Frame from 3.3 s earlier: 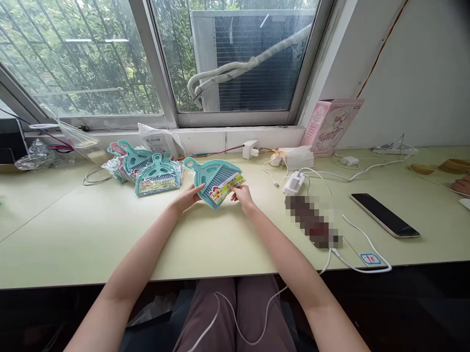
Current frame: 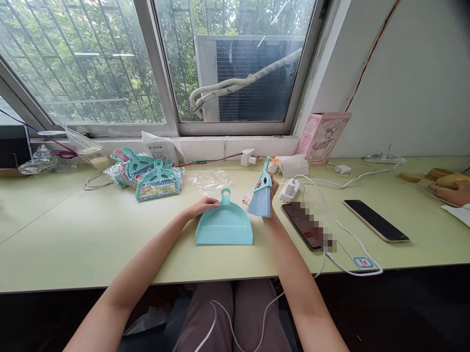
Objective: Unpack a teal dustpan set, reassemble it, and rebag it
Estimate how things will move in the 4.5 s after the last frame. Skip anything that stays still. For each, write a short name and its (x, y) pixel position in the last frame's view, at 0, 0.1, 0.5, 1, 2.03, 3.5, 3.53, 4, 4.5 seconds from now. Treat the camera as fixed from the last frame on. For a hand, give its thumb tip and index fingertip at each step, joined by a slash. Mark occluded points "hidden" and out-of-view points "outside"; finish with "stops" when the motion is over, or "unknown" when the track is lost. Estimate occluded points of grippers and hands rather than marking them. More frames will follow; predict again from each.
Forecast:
teal dustpan: (224, 224) (216, 229) (215, 235) (213, 228) (212, 204) (217, 212) stops
teal hand brush: hidden hidden (252, 208) (252, 209) (251, 188) (218, 207) stops
left hand: (222, 204)/(222, 209) (222, 207)/(220, 212) (220, 207)/(220, 208) (218, 205)/(216, 206) (204, 189)/(207, 182) (215, 198)/(219, 194) stops

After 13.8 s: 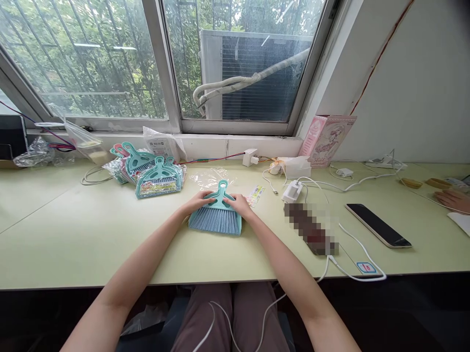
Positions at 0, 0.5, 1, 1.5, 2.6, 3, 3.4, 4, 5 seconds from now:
teal dustpan: (217, 212) (219, 212) (219, 212) (218, 212) (217, 192) (217, 192) (213, 191) (214, 189) (220, 188)
teal hand brush: (217, 210) (220, 210) (220, 210) (219, 210) (217, 190) (217, 190) (210, 185) (211, 184) (217, 183)
colorful paper label: (255, 196) (252, 199) (250, 199) (241, 191) (244, 176) (254, 181) (225, 186) (221, 194) (222, 195)
left hand: (218, 199)/(220, 197) (220, 199)/(221, 198) (218, 201)/(221, 196) (218, 200)/(221, 195) (211, 189)/(209, 187) (214, 189)/(208, 182) (210, 186)/(203, 182) (210, 186)/(203, 180) (217, 197)/(209, 179)
right hand: (223, 198)/(228, 205) (255, 191)/(254, 187) (255, 196)/(248, 192) (244, 200)/(237, 188) (243, 185)/(242, 187) (247, 183)/(249, 185) (225, 189)/(224, 190) (217, 199)/(224, 198) (237, 189)/(243, 189)

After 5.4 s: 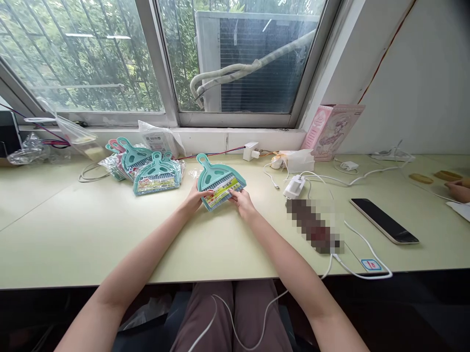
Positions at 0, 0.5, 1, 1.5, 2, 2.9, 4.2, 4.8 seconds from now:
left hand: (215, 193)/(210, 176) (214, 192)/(210, 178) (204, 190)/(209, 179) (205, 194)/(208, 176) (204, 188)/(210, 179) (204, 193)/(209, 177) (210, 195)/(212, 179) (212, 197)/(213, 180)

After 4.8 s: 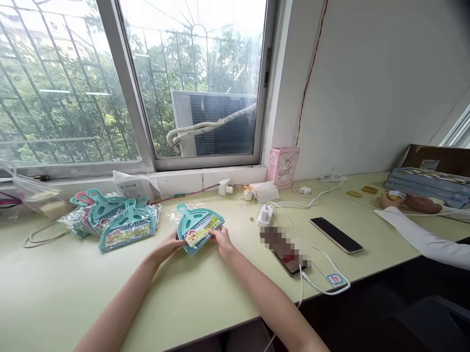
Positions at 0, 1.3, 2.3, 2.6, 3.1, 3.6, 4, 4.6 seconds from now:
teal dustpan: (200, 228) (202, 225) (223, 210) (222, 212) (219, 217) (212, 221) (204, 239) (211, 233)
teal hand brush: (197, 223) (200, 220) (221, 207) (221, 209) (217, 214) (208, 217) (200, 237) (207, 231)
colorful paper label: (203, 231) (206, 231) (226, 217) (226, 220) (224, 222) (218, 225) (214, 239) (218, 233)
clear plastic bag: (173, 216) (173, 216) (186, 214) (188, 227) (184, 235) (181, 225) (179, 222) (180, 225)
left hand: (191, 240)/(192, 221) (196, 237)/(194, 220) (187, 236)/(190, 231) (178, 226)/(180, 225) (192, 247)/(193, 227) (170, 231)/(172, 231) (169, 234)/(171, 234) (167, 236)/(169, 232)
right hand: (208, 229)/(212, 225) (218, 221)/(215, 225) (228, 214)/(232, 212) (227, 218)/(231, 214) (226, 221)/(229, 218) (220, 222)/(223, 220) (213, 232)/(213, 228) (219, 229)/(220, 225)

